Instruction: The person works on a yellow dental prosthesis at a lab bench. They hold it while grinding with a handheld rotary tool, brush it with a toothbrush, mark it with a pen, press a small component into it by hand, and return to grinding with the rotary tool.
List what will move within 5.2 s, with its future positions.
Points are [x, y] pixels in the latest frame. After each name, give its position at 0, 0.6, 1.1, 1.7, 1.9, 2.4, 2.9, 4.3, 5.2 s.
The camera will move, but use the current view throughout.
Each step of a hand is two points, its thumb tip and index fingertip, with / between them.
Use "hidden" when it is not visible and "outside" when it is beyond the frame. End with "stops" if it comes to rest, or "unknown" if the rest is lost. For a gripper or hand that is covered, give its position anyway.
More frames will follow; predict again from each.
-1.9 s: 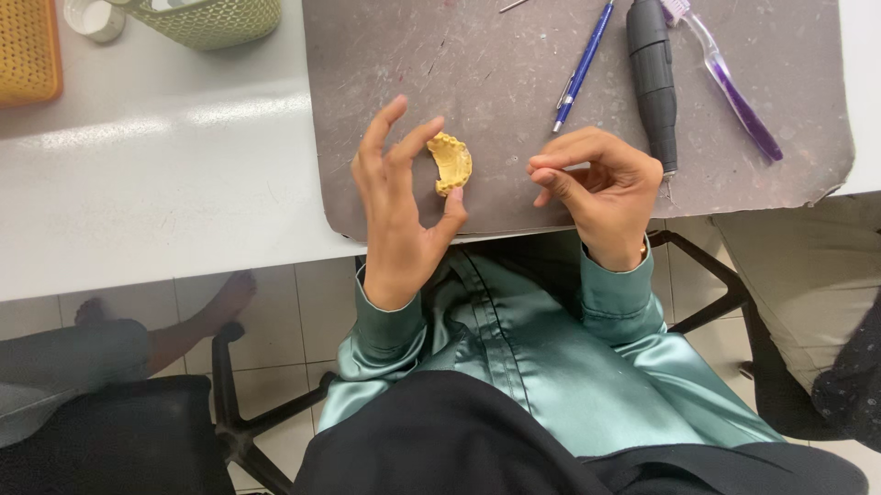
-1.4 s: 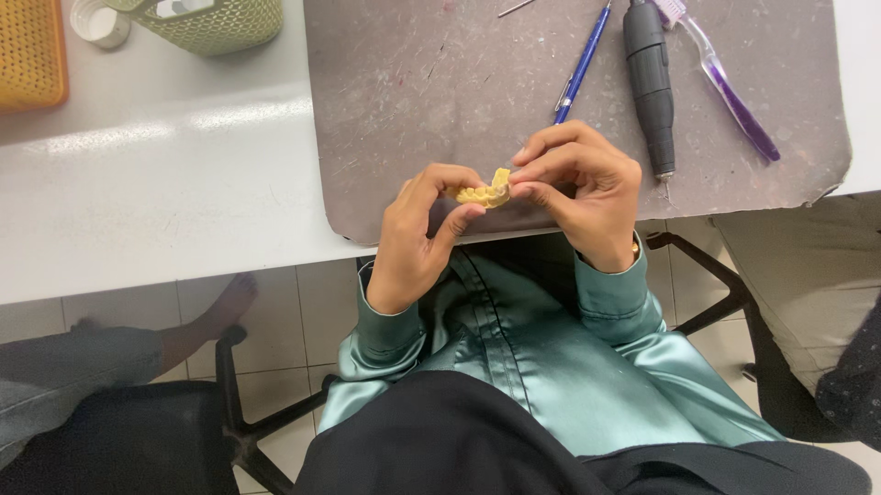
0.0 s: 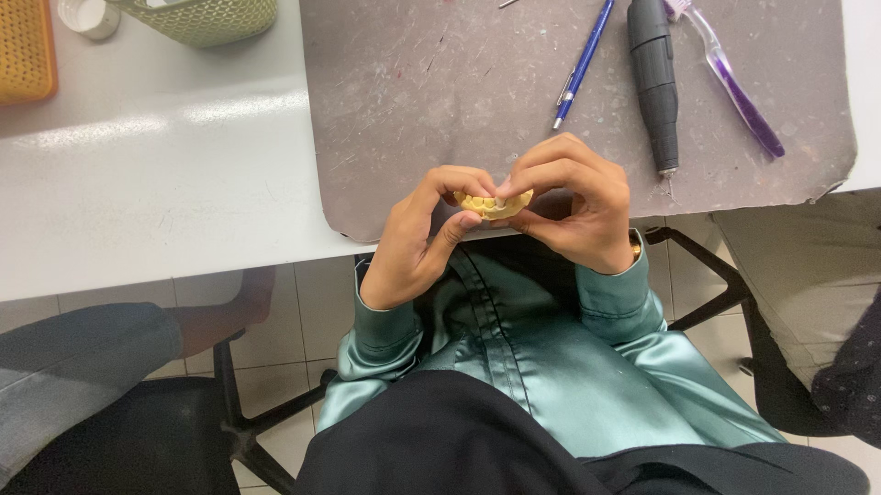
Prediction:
yellow dental model: [496, 206] [489, 205] [489, 202] [490, 208] [493, 209] [501, 213] [510, 222] [504, 224] [486, 210]
small white tooth crown: [500, 202] [501, 202] [496, 195] [494, 204] [495, 205] hidden hidden [500, 223] hidden
left hand: [478, 214]/[479, 189] [479, 212]/[477, 192] [474, 208]/[471, 189] [472, 215]/[476, 190] [475, 217]/[484, 180] [484, 225]/[507, 194] [499, 248]/[499, 221] [497, 250]/[492, 211] [511, 243]/[492, 241]
right hand: [496, 212]/[509, 181] [503, 215]/[504, 183] [494, 214]/[508, 172] [497, 219]/[511, 180] [502, 220]/[531, 177] [506, 225]/[533, 185] [516, 229]/[543, 192] [511, 240]/[537, 202] [498, 246]/[521, 193]

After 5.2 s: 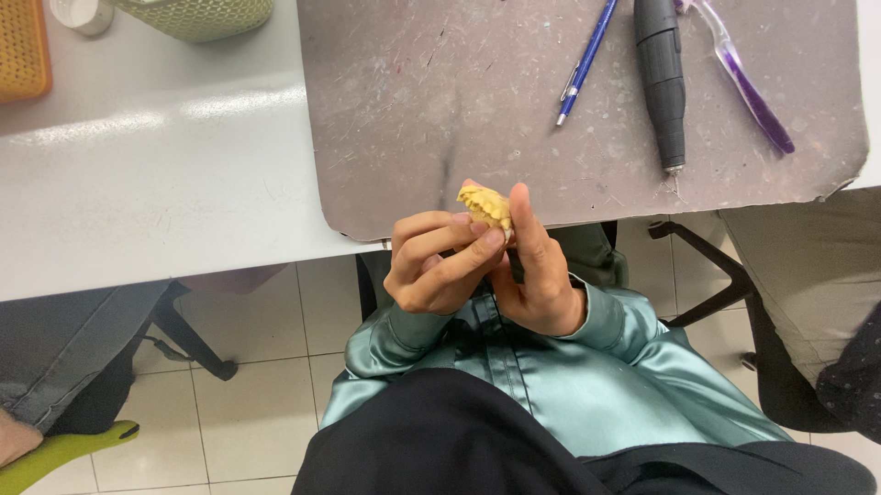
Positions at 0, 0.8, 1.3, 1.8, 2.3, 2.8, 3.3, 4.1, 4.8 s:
yellow dental model: [487, 208] [487, 205] [511, 177] [492, 190] [484, 200] [492, 198] [513, 189] stops
small white tooth crown: hidden hidden [533, 189] [510, 204] [501, 213] [517, 192] hidden hidden [522, 173]
left hand: [513, 241]/[494, 239] [525, 232]/[499, 226] [494, 219]/[462, 156] [506, 213]/[515, 167] [501, 217]/[507, 187] [516, 197]/[505, 172] [524, 193]/[512, 159] [520, 192]/[503, 164] [518, 193]/[502, 158]
right hand: [500, 244]/[523, 190] [525, 255]/[513, 186] [530, 205]/[541, 147] [515, 224]/[518, 171] [504, 231]/[523, 178] [527, 207]/[542, 182] [549, 170]/[561, 153] [531, 170]/[539, 154] [528, 182]/[545, 159]

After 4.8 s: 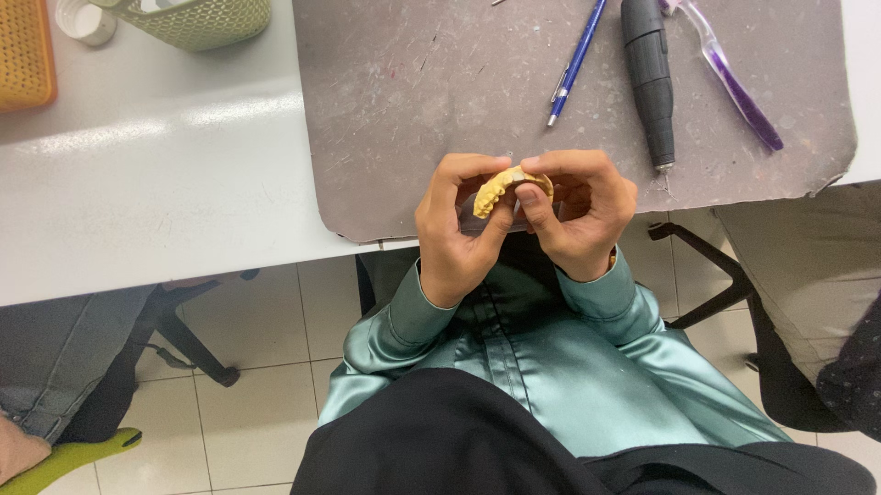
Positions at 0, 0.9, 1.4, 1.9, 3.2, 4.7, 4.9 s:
yellow dental model: [509, 186] [535, 276] [536, 285] [535, 293] [530, 298] [588, 155] [581, 150]
small white tooth crown: [518, 175] [537, 266] [537, 276] [538, 285] [530, 305] hidden hidden
left hand: [514, 194]/[497, 160] [537, 286]/[540, 243] [537, 295]/[542, 255] [534, 295]/[545, 258] [548, 302]/[518, 275] [561, 253]/[550, 176] [538, 244]/[538, 166]
right hand: [524, 184]/[540, 160] [541, 267]/[578, 236] [537, 274]/[578, 250] [538, 285]/[579, 259] [521, 310]/[556, 266] [555, 161]/[598, 163] [549, 158]/[591, 152]

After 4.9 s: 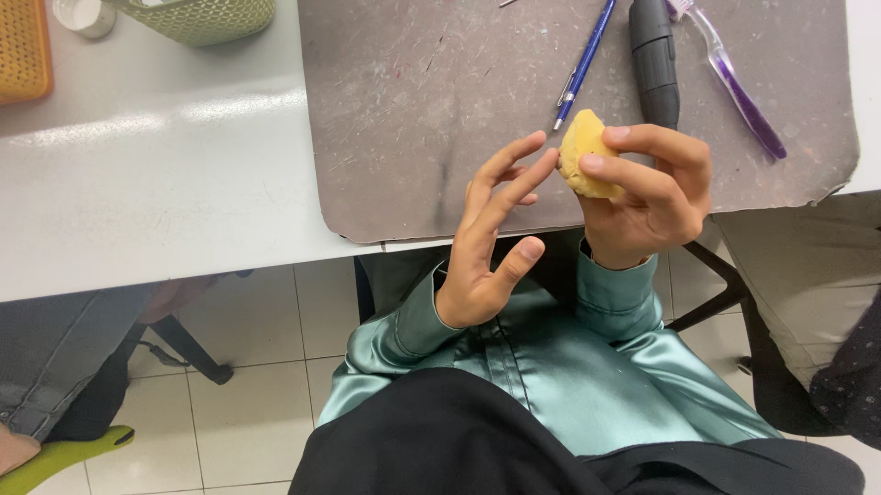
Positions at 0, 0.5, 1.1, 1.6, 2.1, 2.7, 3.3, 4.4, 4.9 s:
yellow dental model: [585, 154] [579, 152] [579, 153] [547, 192] [542, 214] [517, 205] [514, 182] [479, 166] [473, 190]
blue mechanical pencil: [584, 63] [584, 63] [584, 63] [584, 63] [584, 63] [584, 63] [584, 63] [584, 63] [548, 111]
small white tooth crown: hidden hidden [587, 170] [571, 185] [556, 189] [539, 194] hidden [479, 161] [483, 193]
left hand: [541, 248]/[542, 170] [529, 228]/[532, 160] [540, 228]/[530, 182] [591, 190]/[552, 154] [582, 205]/[547, 179] [538, 204]/[520, 169] [501, 171]/[503, 152] [487, 169]/[452, 141] [484, 193]/[454, 182]
right hand: [552, 161]/[595, 157] [552, 158]/[582, 147] [573, 155]/[614, 134] [573, 197]/[561, 158] [563, 203]/[526, 169] [528, 194]/[552, 161] [523, 193]/[538, 153] [523, 158]/[524, 121] [561, 120]/[568, 99]

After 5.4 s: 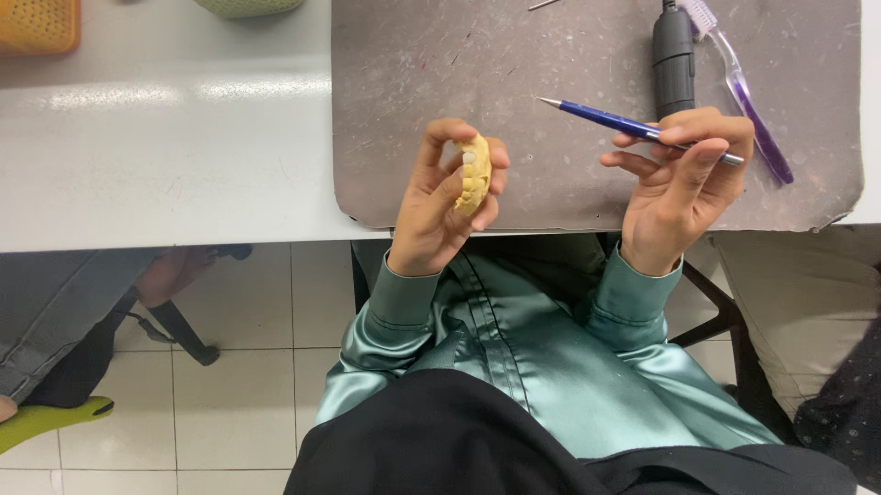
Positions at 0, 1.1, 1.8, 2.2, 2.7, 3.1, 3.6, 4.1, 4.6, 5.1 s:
yellow dental model: [474, 173] [488, 225] [522, 211] [521, 215] [511, 198] [510, 197] [495, 204] [507, 206] stops
blue mechanical pencil: [636, 129] [543, 180] [593, 164] [605, 156] [603, 139] [618, 173] [643, 196] [608, 228] [644, 203] [646, 218]
small white tooth crown: [469, 158] hidden [529, 214] [526, 215] [519, 194] [511, 197] [494, 192] [511, 200] [519, 202] [521, 202]
left hand: [463, 172]/[466, 132] [416, 152]/[533, 211] [516, 238]/[516, 190] [514, 238]/[521, 193] [524, 227]/[514, 187] [514, 223]/[506, 185] [469, 210]/[498, 187] [498, 219]/[510, 189] [514, 227]/[515, 193] [513, 228]/[513, 192]
right hand: [711, 149]/[684, 135] [488, 249]/[547, 230] [514, 239]/[586, 219] [519, 241]/[590, 215] [525, 217]/[583, 186] [597, 217]/[604, 191] [635, 204]/[650, 178] [571, 230]/[592, 201] [594, 209]/[625, 183] [595, 217]/[630, 193]

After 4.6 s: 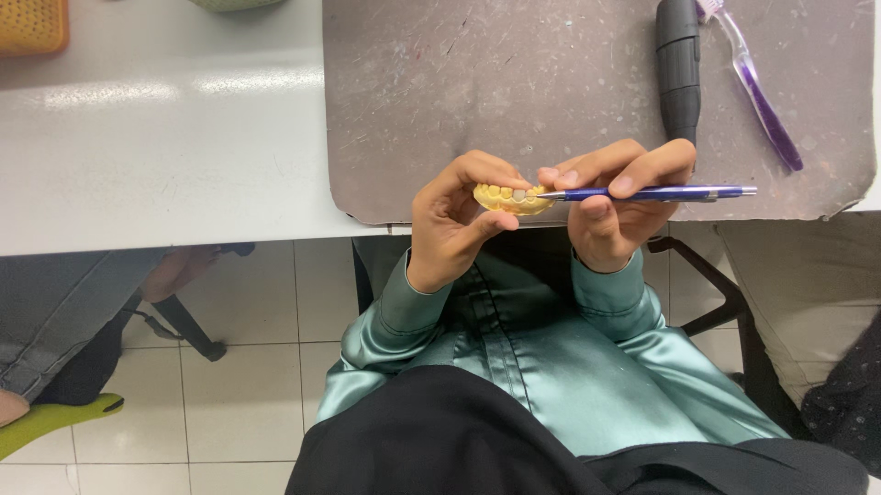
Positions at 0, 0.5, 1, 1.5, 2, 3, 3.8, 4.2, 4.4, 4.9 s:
yellow dental model: [513, 199] [513, 200] [512, 206] [492, 210] [494, 219] [498, 203] [496, 199] [495, 199] [495, 201] [501, 185]
blue mechanical pencil: [647, 194] [650, 210] [656, 213] [652, 214] [638, 225] [657, 205] [633, 217] stops
small white tooth crown: [519, 194] [521, 194] [526, 202] [516, 209] [510, 223] [514, 196] [512, 193] hidden hidden hidden
left hand: [515, 220]/[515, 185] [513, 221]/[513, 185] [524, 235]/[511, 194] [502, 241]/[504, 195] [496, 232]/[503, 211] [545, 232]/[495, 211] [546, 221]/[503, 210] [547, 222]/[503, 211] [544, 227]/[499, 209] [524, 223]/[488, 190]
right hand: [597, 200]/[628, 173] [597, 208]/[633, 183] [605, 216]/[637, 187] [603, 227]/[628, 189] [599, 243]/[619, 201] [623, 223]/[628, 188] [594, 215]/[586, 190] [586, 219]/[575, 195] stops

